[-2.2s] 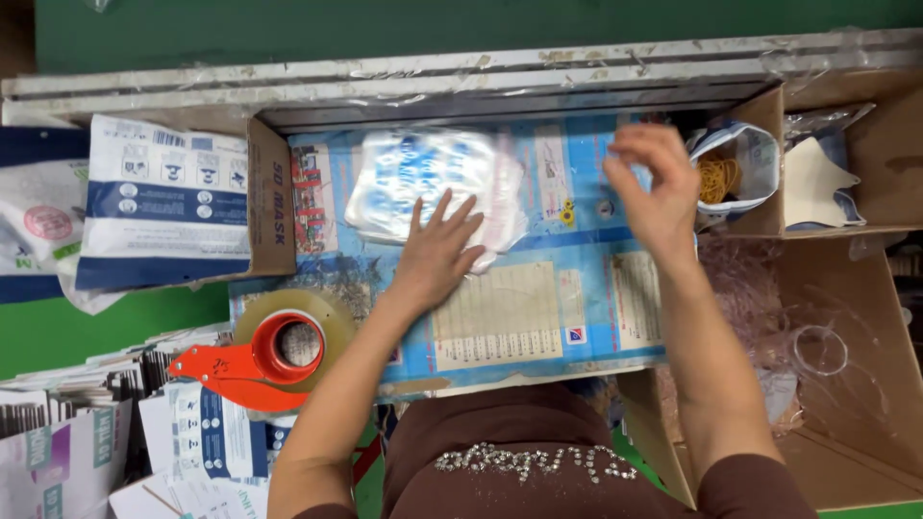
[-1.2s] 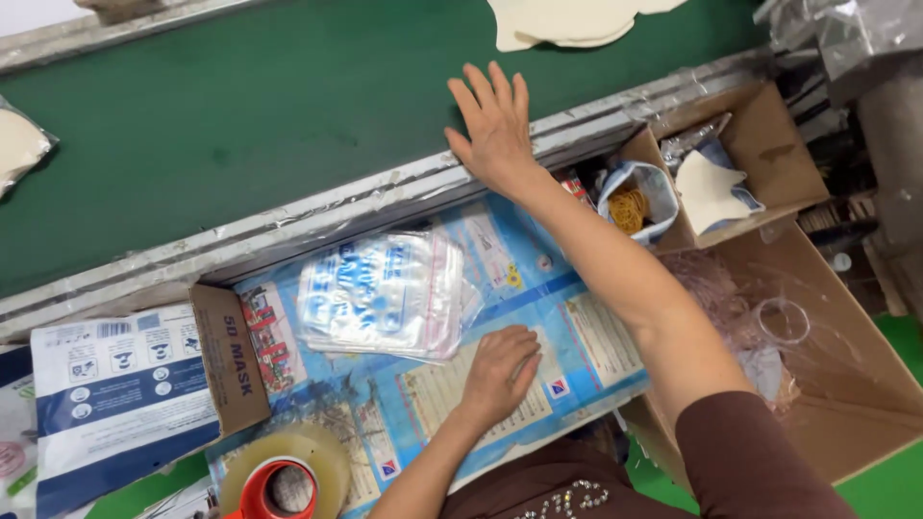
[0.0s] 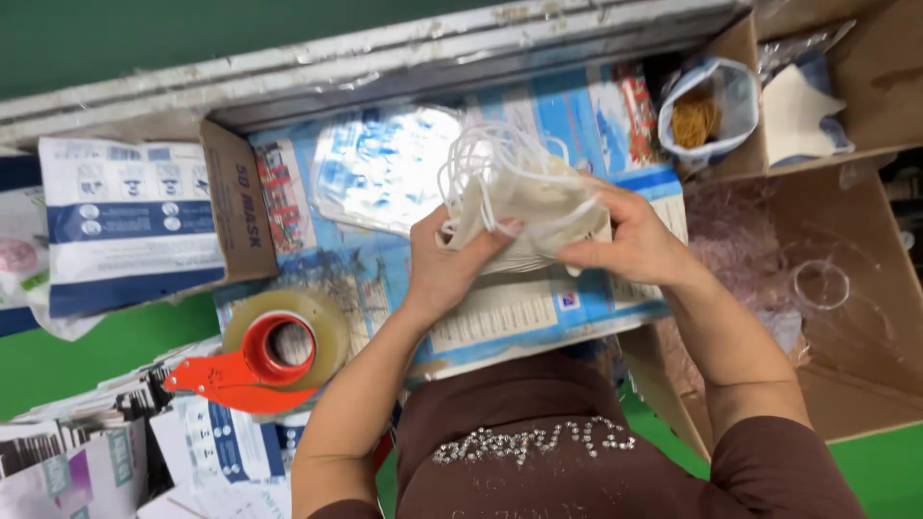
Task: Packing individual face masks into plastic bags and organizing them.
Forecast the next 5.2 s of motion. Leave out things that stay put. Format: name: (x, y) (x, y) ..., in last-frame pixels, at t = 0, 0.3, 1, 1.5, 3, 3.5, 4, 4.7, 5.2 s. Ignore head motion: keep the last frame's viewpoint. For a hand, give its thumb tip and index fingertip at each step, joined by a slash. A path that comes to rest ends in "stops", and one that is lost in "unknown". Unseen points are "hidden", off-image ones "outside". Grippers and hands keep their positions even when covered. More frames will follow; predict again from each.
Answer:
stack of cream face masks: (525, 205) (513, 257) (510, 278) (521, 270) (500, 159) (503, 184) (523, 252) (492, 300) (496, 295)
clear plastic bag: hidden hidden hidden hidden (376, 165) (369, 158) (493, 269) (498, 315) (498, 283)
left hand: (509, 234)/(501, 208) (516, 312)/(485, 223) (499, 332)/(494, 241) (469, 305)/(502, 292) (422, 169)/(411, 146) (408, 188)/(405, 184) (448, 268)/(415, 218) (508, 319)/(492, 298) (493, 284)/(486, 280)
right hand: (564, 248)/(556, 200) (518, 292)/(518, 228) (536, 299)/(522, 238) (527, 297)/(534, 253) (486, 189)/(485, 161) (501, 208)/(503, 182) (512, 284)/(515, 245) (536, 313)/(519, 292) (563, 238)/(563, 235)

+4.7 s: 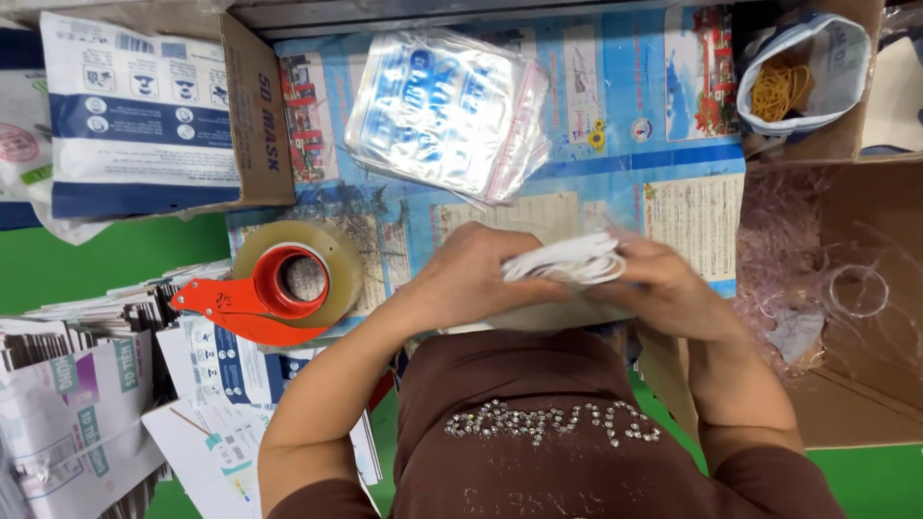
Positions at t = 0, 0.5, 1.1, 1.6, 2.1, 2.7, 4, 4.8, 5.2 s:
stack of cream face masks: (565, 277) (561, 268) (578, 313) (600, 294) (644, 300) (652, 342) outside stops
stack of cream face masks: hidden hidden hidden hidden hidden hidden outside outside (604, 62)
clear plastic bag: (555, 291) (560, 255) (574, 292) (592, 279) (644, 287) (646, 337) outside stops
thin pink peel-off strip: hidden hidden hidden (796, 227) (769, 259) hidden hidden hidden hidden
left hand: (561, 295)/(543, 269) (544, 254)/(535, 249) (566, 271)/(566, 201) (554, 253)/(557, 206) (572, 257)/(590, 235) (518, 292)/(535, 298) (591, 239)/(595, 227) (589, 245)/(594, 238) (521, 205)/(503, 127)
right hand: (585, 291)/(571, 266) (632, 214)/(634, 211) (575, 219)/(572, 190) (874, 239)/(867, 255) (773, 284)/(778, 273) (661, 295)/(658, 295) (662, 63)/(677, 25) outside (663, 113)/(666, 74)

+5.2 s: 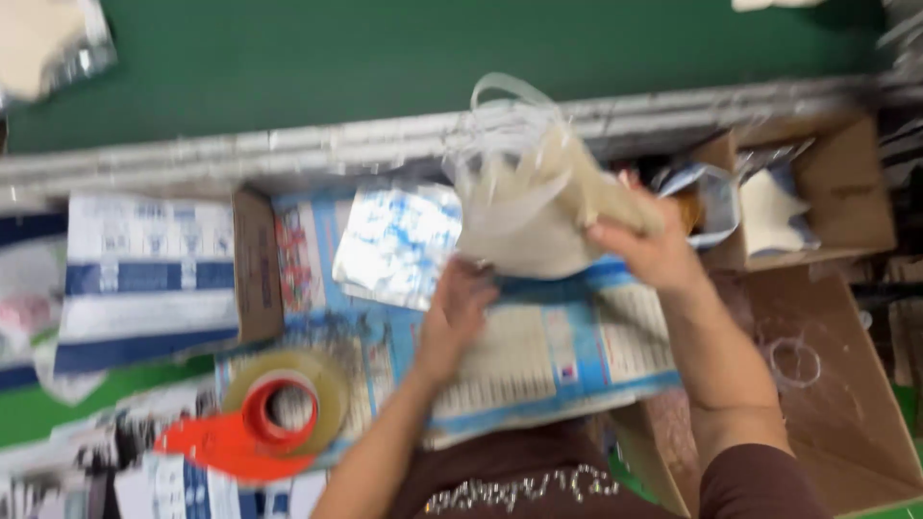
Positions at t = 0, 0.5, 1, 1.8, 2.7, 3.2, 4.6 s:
stack of cream face masks: (541, 202) (488, 321) (510, 332) (518, 398) (509, 261) (538, 318) (519, 391)
clear plastic bag: hidden hidden hidden hidden (383, 230) (495, 331) (515, 371)
left hand: (493, 316)/(470, 253) (495, 360)/(462, 299) (484, 389)/(492, 337) (500, 395)/(516, 363) (421, 247)/(418, 241) (465, 325)/(438, 278) (513, 368)/(516, 321)
right hand: (592, 234)/(588, 205) (500, 352)/(500, 313) (525, 360)/(533, 320) (519, 378)/(506, 320) (504, 275)/(504, 250) (521, 335)/(526, 302) (531, 329)/(533, 316)

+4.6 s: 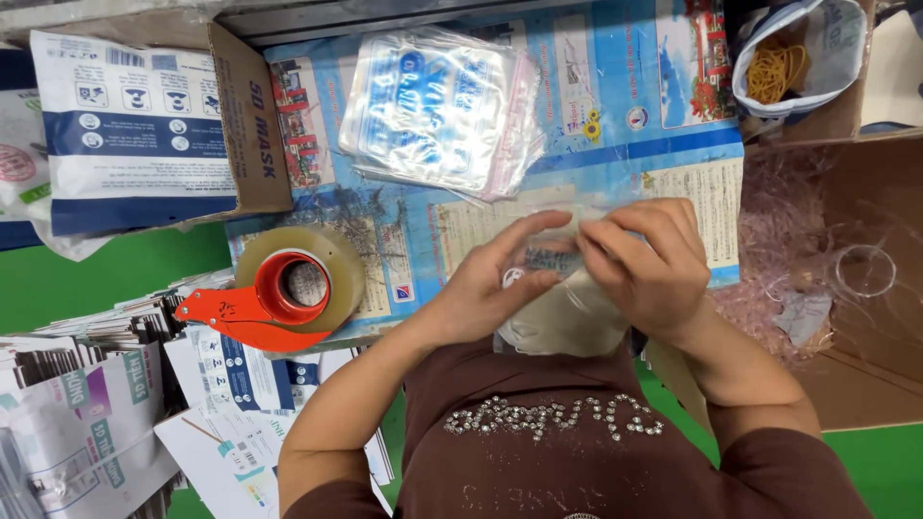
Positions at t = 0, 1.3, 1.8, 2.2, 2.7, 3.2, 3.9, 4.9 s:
stack of cream face masks: (562, 310) (613, 320) (587, 343) (560, 316) outside outside stops
clear plastic bag: (560, 285) (612, 302) (584, 337) (558, 309) outside outside stops
left hand: (555, 280)/(563, 227) (565, 265)/(594, 243) (501, 289)/(512, 300) (503, 299)/(501, 292) (344, 13)/outside (585, 233)/(594, 225) (572, 239)/(579, 229) (569, 236)/(575, 230)
right hand: (582, 238)/(588, 223) (682, 295)/(675, 258) (636, 300)/(630, 292) (621, 283)/(630, 269) (645, 219)/(648, 204) (636, 9)/outside outside outside

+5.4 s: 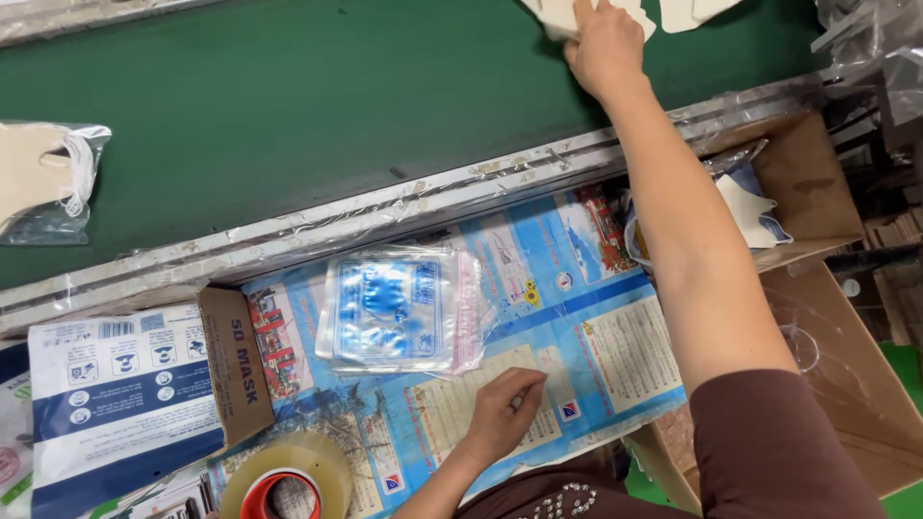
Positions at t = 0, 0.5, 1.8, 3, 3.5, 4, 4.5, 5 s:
stack of cream face masks: (588, 16) (507, 304) (515, 424) (484, 278) (502, 320) (532, 395) (515, 438) (494, 429)
clear plastic bag: hidden hidden hidden (380, 294) (388, 334) (494, 422) (513, 447) (494, 407)
left hand: (539, 386)/(543, 378) (474, 371)/(464, 324) (503, 440)/(495, 386) (427, 295)/(419, 285) (455, 354)/(454, 340) (489, 436)/(474, 391) (522, 446)/(505, 416) (495, 407)/(479, 403)
right hand: (568, 54)/(579, 12) (549, 328)/(540, 293) (516, 411)/(509, 382) (467, 306)/(468, 284) (505, 341)/(490, 319) (511, 428)/(505, 393) (549, 438)/(532, 425) (522, 408)/(521, 400)

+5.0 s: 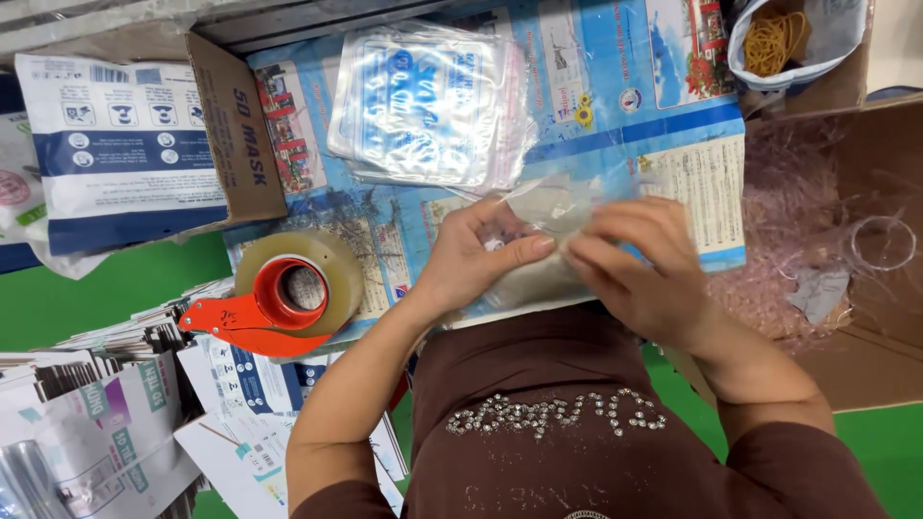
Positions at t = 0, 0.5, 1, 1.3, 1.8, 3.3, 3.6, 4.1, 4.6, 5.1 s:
stack of cream face masks: (541, 271) (566, 308) (572, 294) (583, 290) (584, 298) (125, 152) (80, 157) (124, 178) stops
clear plastic bag: (545, 248) (560, 288) (568, 280) (579, 276) (578, 287) (128, 150) (74, 159) (116, 178) stops
thin pink peel-off strip: hidden (536, 203) (819, 227) hidden hidden hidden hidden hidden hidden hidden
left hand: (544, 248)/(526, 240) (554, 268)/(541, 192) (536, 262)/(548, 225) (549, 254)/(565, 234) (541, 262)/(553, 239) (55, 174)/(31, 162) (33, 179)/(2, 166) (369, 269)/(345, 243) (565, 264)/(563, 259) (562, 271)/(564, 262)
right hand: (579, 256)/(584, 246) (557, 216)/(555, 186) outside (780, 284)/(784, 277) (700, 264)/(694, 235) (582, 229)/(573, 206) (559, 250)/(548, 230) (540, 216)/(531, 181) outside outside

